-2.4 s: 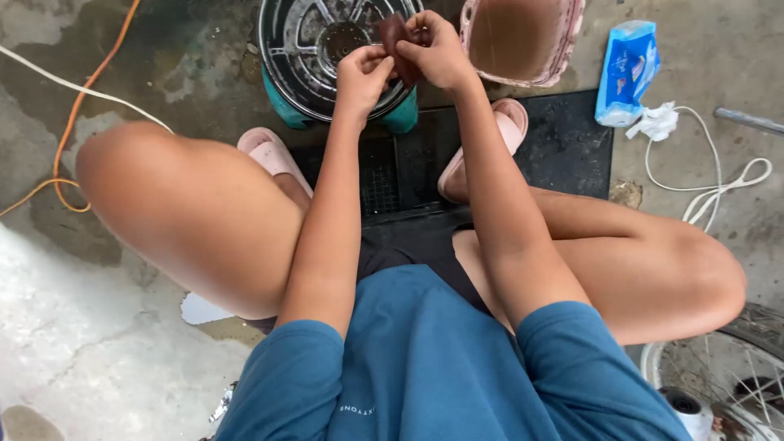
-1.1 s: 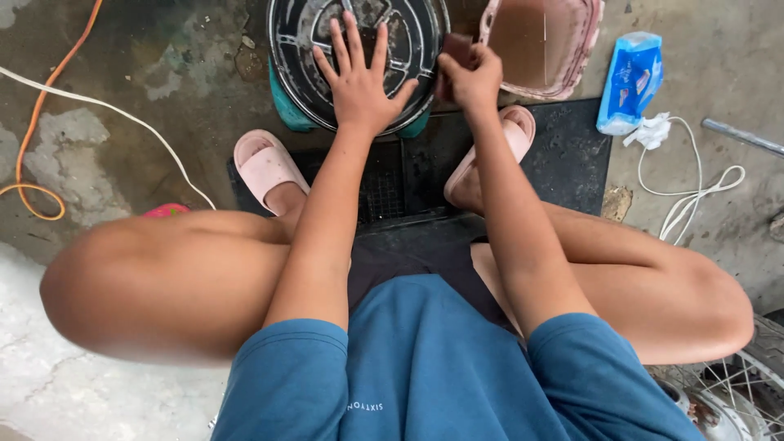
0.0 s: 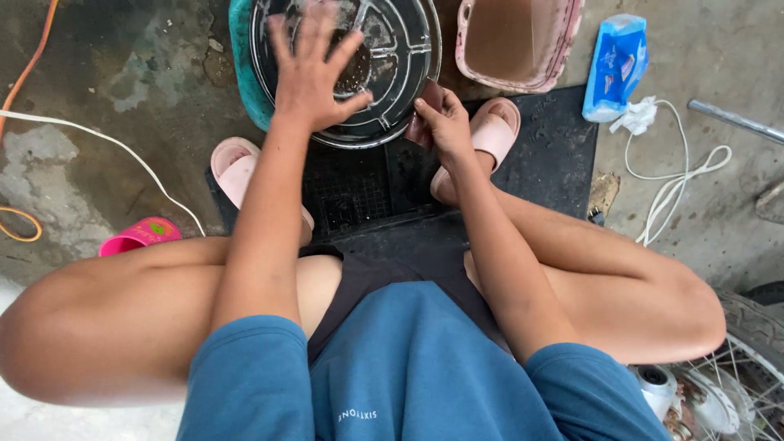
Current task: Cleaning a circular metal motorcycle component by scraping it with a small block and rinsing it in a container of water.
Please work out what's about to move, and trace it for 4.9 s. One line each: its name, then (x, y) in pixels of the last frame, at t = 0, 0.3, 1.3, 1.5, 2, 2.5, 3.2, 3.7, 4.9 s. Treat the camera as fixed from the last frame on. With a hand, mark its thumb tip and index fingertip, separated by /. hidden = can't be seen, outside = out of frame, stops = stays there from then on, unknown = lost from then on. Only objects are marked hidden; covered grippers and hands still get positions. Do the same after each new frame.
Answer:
round black metal motorcycle part: (345, 56) (348, 63) (347, 54) (332, 67) (325, 51) (326, 47) (326, 70) (329, 65) (331, 65)
small brown sanding block: (426, 108) (436, 96) (427, 89) (422, 102) (415, 87) (417, 9) (418, 99) (407, 124) (418, 112)
left hand: (365, 84)/(353, 26) (285, 28)/(240, 4) (253, 10)/outside (255, 11)/outside (354, 25)/outside (374, 39)/outside (363, 102)/(375, 45) (389, 65)/(400, 36) (371, 50)/outside
right hand: (423, 102)/(425, 90) (429, 93)/(431, 77) (423, 85)/(416, 76) (413, 101)/(421, 90) (403, 89)/(425, 78) (409, 19)/(431, 34) (409, 97)/(415, 104) (402, 119)/(404, 123) (410, 110)/(413, 111)

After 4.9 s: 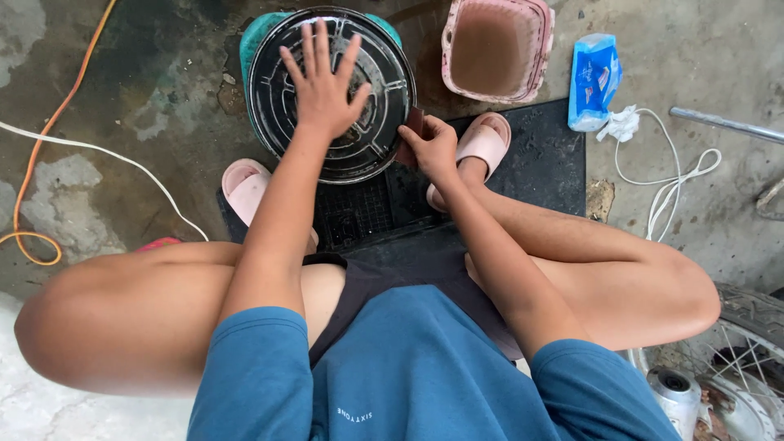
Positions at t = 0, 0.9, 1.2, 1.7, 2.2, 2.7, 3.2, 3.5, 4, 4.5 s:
small brown sanding block: (412, 132) (417, 68) (419, 102) (419, 81) (419, 101) (420, 83) (420, 93) (410, 66) (403, 80) (408, 95)
left hand: (366, 81)/(356, 33) (364, 76)/(343, 28) (369, 86)/(366, 31) (377, 93)/(362, 41) (391, 104)/(381, 50) (396, 124)/(378, 55) (397, 124)/(379, 55) (396, 127)/(381, 58) (395, 130)/(383, 59) (395, 132)/(386, 62)
right hand: (404, 130)/(407, 132) (410, 74)/(417, 70) (411, 106)/(419, 107) (413, 89)/(420, 78) (412, 103)/(415, 104) (412, 89)/(419, 83) (409, 99)/(413, 96) (403, 69)/(407, 69) (398, 79)/(400, 78) (407, 107)/(404, 94)

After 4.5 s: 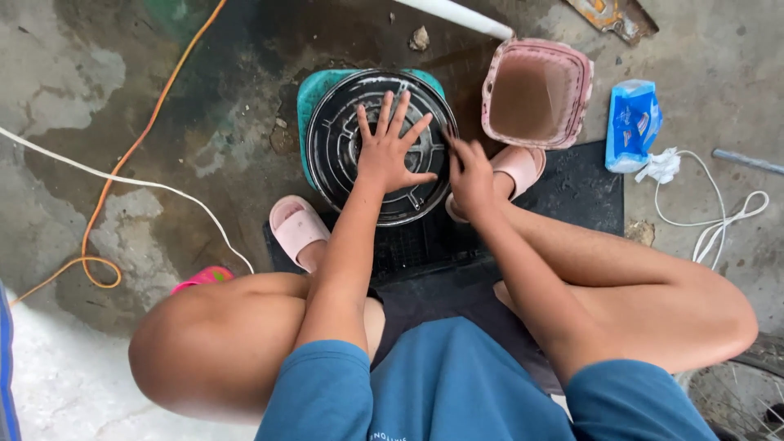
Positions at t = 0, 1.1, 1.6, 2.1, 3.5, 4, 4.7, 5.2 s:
small brown sanding block: (450, 142) (451, 122) (452, 175) (452, 172) (448, 128) (452, 138) (437, 131) (433, 119)
left hand: (435, 175)/(430, 112) (433, 180)/(430, 114) (431, 178)/(432, 113) (431, 179)/(433, 113) (430, 185)/(429, 106) (425, 184)/(428, 106) (417, 169)/(408, 105) (413, 183)/(408, 102)
right hand: (448, 153)/(446, 142) (455, 134)/(449, 123) (444, 189)/(451, 169) (437, 198)/(456, 161) (452, 155)/(459, 124) (451, 167)/(455, 134) (437, 161)/(445, 130) (435, 147)/(442, 116)

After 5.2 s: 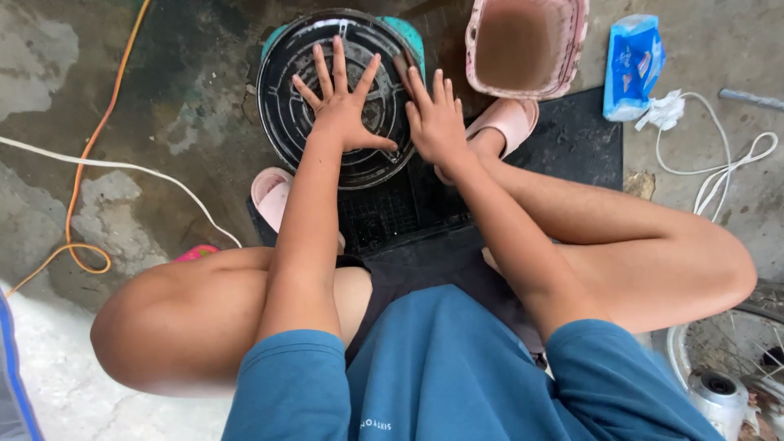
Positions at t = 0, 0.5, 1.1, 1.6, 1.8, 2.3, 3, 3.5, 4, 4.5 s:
small brown sanding block: (404, 74) (416, 94) (406, 80) (406, 78) (415, 104) (402, 68) (416, 91) (407, 73) (406, 64) (416, 96)
right hand: (409, 105)/(414, 69) (415, 127)/(423, 90) (412, 112)/(419, 74) (412, 112)/(419, 76) (414, 136)/(424, 100) (409, 98)/(411, 64) (416, 122)/(422, 89) (407, 101)/(417, 62) (400, 102)/(415, 61) (404, 126)/(418, 85)

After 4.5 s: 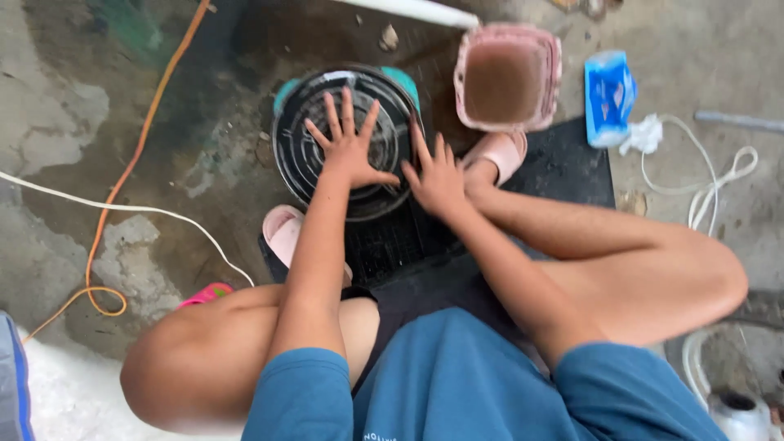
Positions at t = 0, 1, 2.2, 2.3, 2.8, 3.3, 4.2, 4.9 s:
small brown sanding block: (415, 137) (417, 138) (416, 143) (412, 127) (405, 113) (403, 109) (413, 127) (405, 112)
right hand: (405, 164)/(417, 128) (406, 167)/(419, 130) (403, 170)/(416, 135) (398, 154)/(410, 114) (398, 144)/(408, 108) (397, 141)/(408, 105) (399, 155)/(415, 117) (398, 141)/(409, 107)

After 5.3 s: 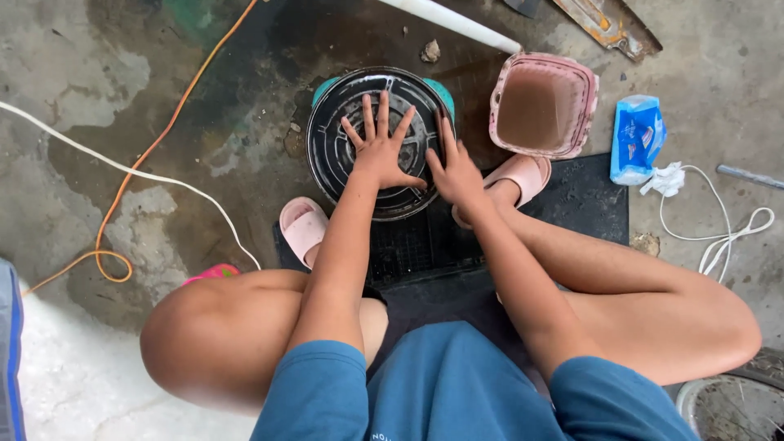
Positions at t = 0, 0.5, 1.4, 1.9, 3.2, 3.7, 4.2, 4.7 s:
small brown sanding block: (441, 125) (444, 132) (444, 156) (443, 141) (440, 124) (447, 138) (447, 156) (446, 149)
left hand: (424, 180)/(411, 105) (422, 154)/(412, 111) stops
right hand: (427, 152)/(445, 118) (432, 163)/(449, 129) (430, 187)/(451, 154) (425, 169)/(447, 137) (426, 151)/(444, 117) (427, 162)/(448, 130) (430, 176)/(451, 147) (428, 173)/(450, 142)

